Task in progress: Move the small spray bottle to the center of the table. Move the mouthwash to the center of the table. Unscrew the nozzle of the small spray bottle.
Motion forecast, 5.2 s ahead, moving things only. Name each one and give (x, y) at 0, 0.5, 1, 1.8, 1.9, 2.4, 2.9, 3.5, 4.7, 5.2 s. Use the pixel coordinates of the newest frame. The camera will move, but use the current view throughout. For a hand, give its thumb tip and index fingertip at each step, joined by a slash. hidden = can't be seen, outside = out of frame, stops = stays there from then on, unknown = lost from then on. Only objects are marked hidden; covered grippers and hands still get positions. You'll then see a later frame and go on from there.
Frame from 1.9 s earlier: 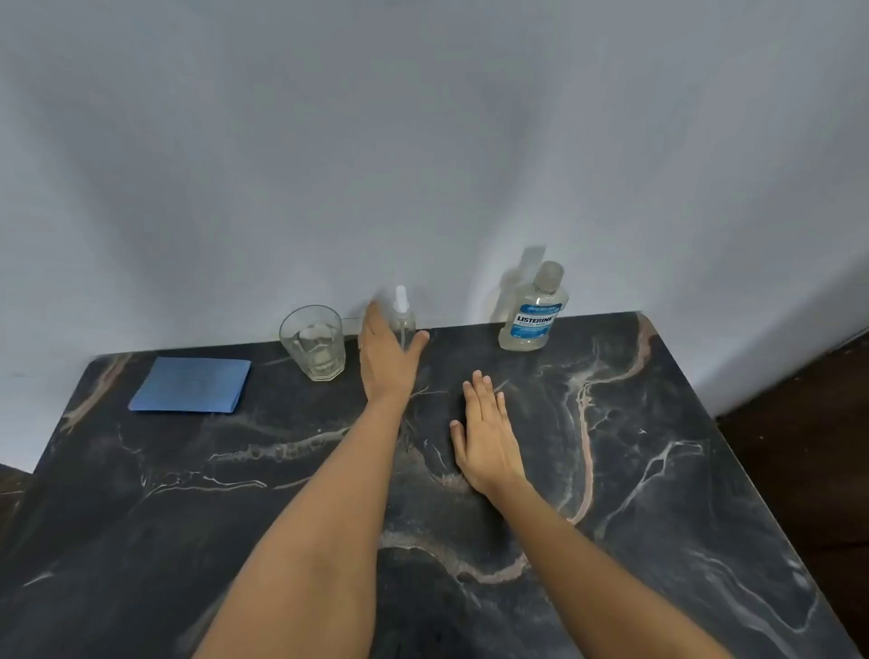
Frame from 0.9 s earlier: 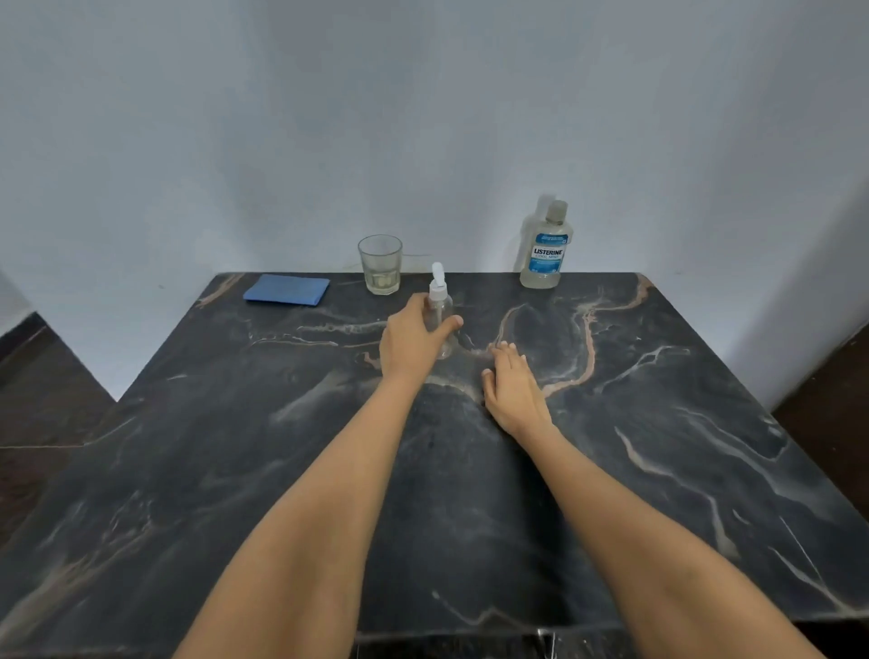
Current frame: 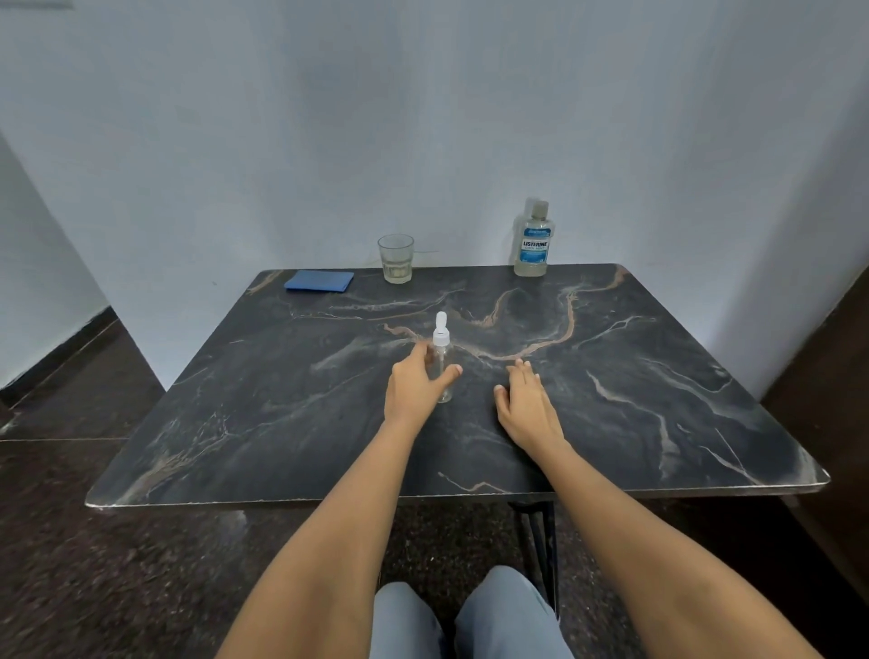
white pump nozzle: (441, 330) (441, 330) (441, 330) (441, 330) (441, 330) (441, 330) (441, 330) (441, 330) (440, 329) (496, 252)
Listerine mouthwash bottle: (535, 246) (535, 246) (535, 246) (533, 247) (532, 248) (546, 274) (585, 347) (587, 362) stops
translucent white mouthwash cap: (539, 209) (539, 209) (539, 209) (539, 210) (538, 212) (559, 230) (599, 293) (601, 310) stops
left hand: (459, 366)/(437, 357) (500, 373)/(486, 364) (512, 333)/(501, 319) (515, 332)/(500, 319) (515, 332)/(501, 321) (527, 348)/(517, 334) (522, 388)/(509, 369) (463, 391)/(414, 363) (447, 390)/(436, 371) (450, 388)/(434, 368)
right hand: (502, 385)/(511, 366) (525, 369)/(528, 353) (546, 325)/(564, 307) (536, 261)/(545, 254) (535, 264)/(541, 258) (554, 293)/(554, 280) (595, 367)/(590, 350) (578, 395)/(597, 375) (441, 342)/(441, 332) (486, 273)/(493, 280)

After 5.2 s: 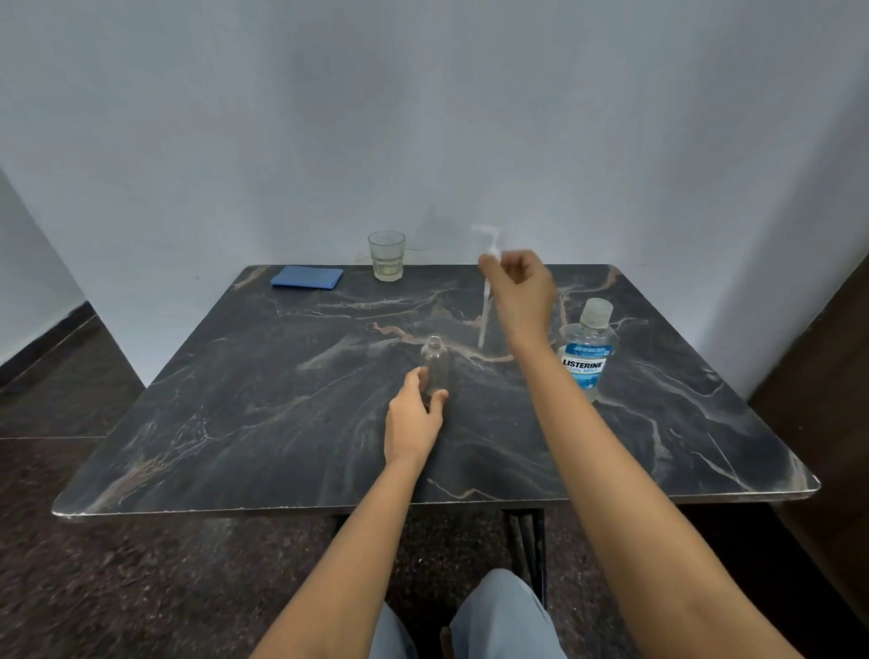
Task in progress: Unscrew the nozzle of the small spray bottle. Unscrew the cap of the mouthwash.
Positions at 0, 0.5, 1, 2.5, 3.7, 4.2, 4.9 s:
white pump nozzle: (490, 251) (481, 370) (486, 378) stops
translucent white mouthwash cap: (596, 312) (596, 312) hidden hidden (598, 310) (599, 310) (615, 392)
left hand: (441, 390)/(424, 370) (449, 391)/(417, 364) (520, 388)/(485, 356) (599, 382)/(575, 359) (590, 391)/(583, 362) (590, 393)/(584, 365) (597, 394)/(560, 345)
right hand: (479, 273)/(486, 281) (483, 372)/(504, 374) (551, 278)/(607, 270) (553, 303)/(615, 324) (584, 327)/(579, 315) (591, 312)/(589, 314) (613, 407)/(623, 395)

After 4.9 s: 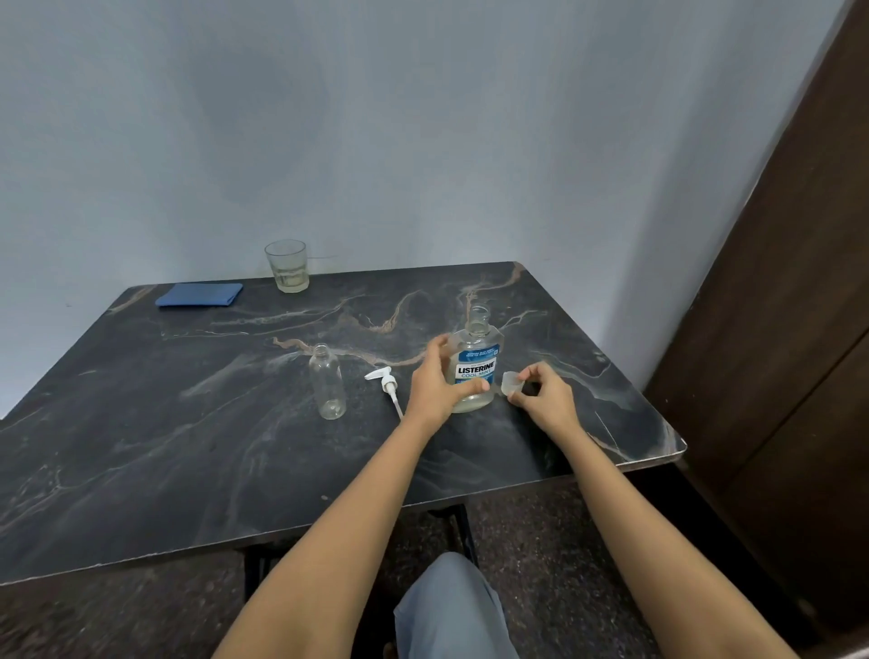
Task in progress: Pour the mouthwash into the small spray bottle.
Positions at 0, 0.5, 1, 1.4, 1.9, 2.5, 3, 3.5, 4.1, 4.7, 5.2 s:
Listerine mouthwash bottle: (475, 367) (473, 369) (450, 371) (405, 351) (394, 346) (388, 344) (388, 341) stops
left hand: (489, 387)/(455, 343) (350, 394)/(294, 376) (342, 399)/(304, 381) (339, 401)/(317, 386) stops
right hand: (511, 398)/(519, 385) (492, 382)/(510, 342) (445, 384)/(459, 350) (409, 369)/(410, 324) (405, 359)/(394, 317) (401, 357)/(385, 315) (402, 349)/(382, 307) (402, 342)/(378, 304) stops

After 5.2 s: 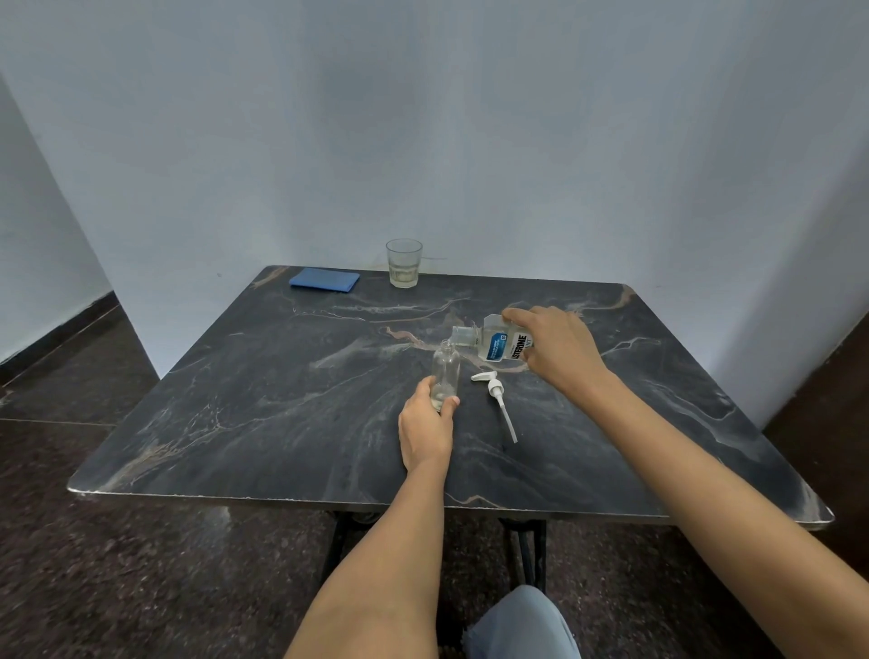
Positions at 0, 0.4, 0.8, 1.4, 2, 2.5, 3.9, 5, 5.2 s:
right hand: (527, 343)/(505, 307) (528, 340)/(504, 305) (528, 340)/(504, 305) (531, 336)/(503, 304) (527, 335)/(503, 303) (532, 333)/(503, 304) (530, 328)/(501, 302) (533, 321)/(501, 301) (531, 320)/(501, 300)

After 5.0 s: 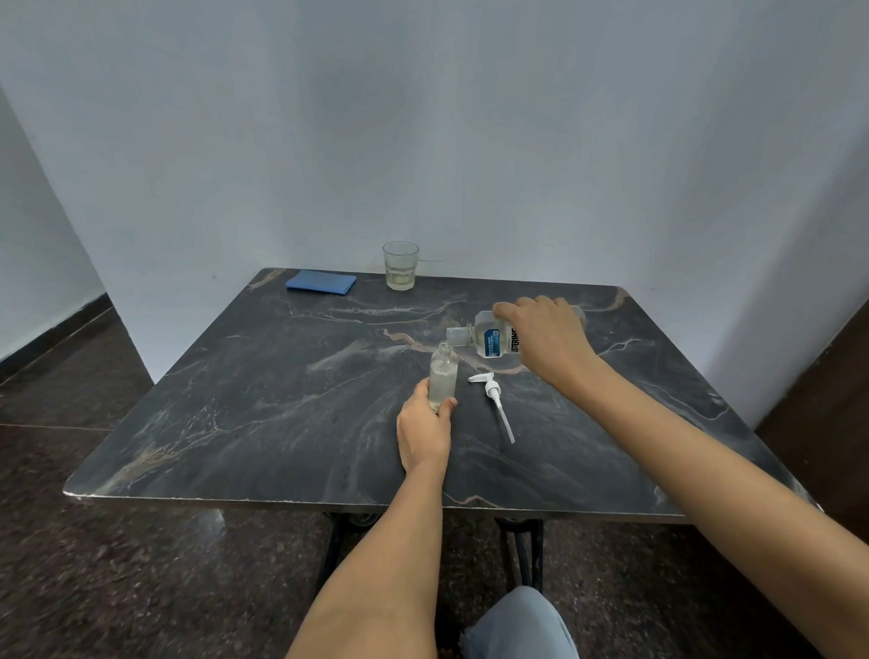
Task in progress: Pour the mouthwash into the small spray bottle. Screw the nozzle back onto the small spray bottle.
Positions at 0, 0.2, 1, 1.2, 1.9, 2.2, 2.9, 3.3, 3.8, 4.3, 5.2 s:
white pump nozzle: (492, 389) (492, 389) (492, 389) (492, 389) (492, 389) (492, 389) (492, 389) (492, 389) (492, 389) (492, 389) (483, 283)
Listerine mouthwash bottle: (501, 336) (501, 336) (502, 336) (501, 336) (501, 335) (501, 335) (501, 343) (504, 362) (564, 376) (567, 378) (565, 370)
right hand: (530, 323)/(498, 303) (528, 321)/(499, 301) (531, 320)/(499, 303) (529, 319)/(499, 303) (529, 321)/(498, 301) (530, 320)/(499, 301) (529, 342)/(503, 311) (519, 381)/(511, 337) (555, 389)/(571, 356) (564, 393)/(594, 356) (481, 290)/(489, 274)

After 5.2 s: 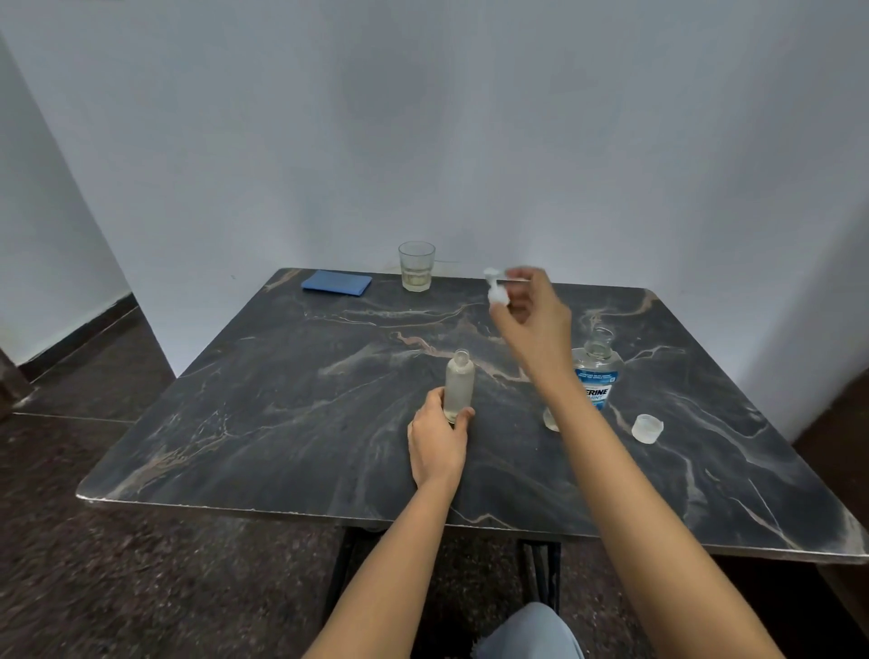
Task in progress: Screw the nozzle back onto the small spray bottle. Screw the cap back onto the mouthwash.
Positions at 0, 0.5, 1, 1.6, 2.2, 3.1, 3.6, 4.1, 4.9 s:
white pump nozzle: (498, 289) (493, 277) (466, 333) (462, 348) stops
left hand: (467, 406)/(449, 392) (467, 406)/(449, 393) (469, 406)/(451, 393) (469, 407)/(451, 393) (468, 407)/(453, 393) (468, 407)/(450, 399) (461, 407)/(446, 402) (470, 410)/(449, 402) (575, 429)/(536, 391)
right hand: (496, 297)/(505, 280) (485, 289)/(490, 269) (463, 343)/(463, 320) (476, 360)/(470, 343) (476, 356)/(478, 340) (457, 357)/(444, 351) (462, 352)/(456, 338) (469, 366)/(477, 339) (637, 441)/(636, 421)

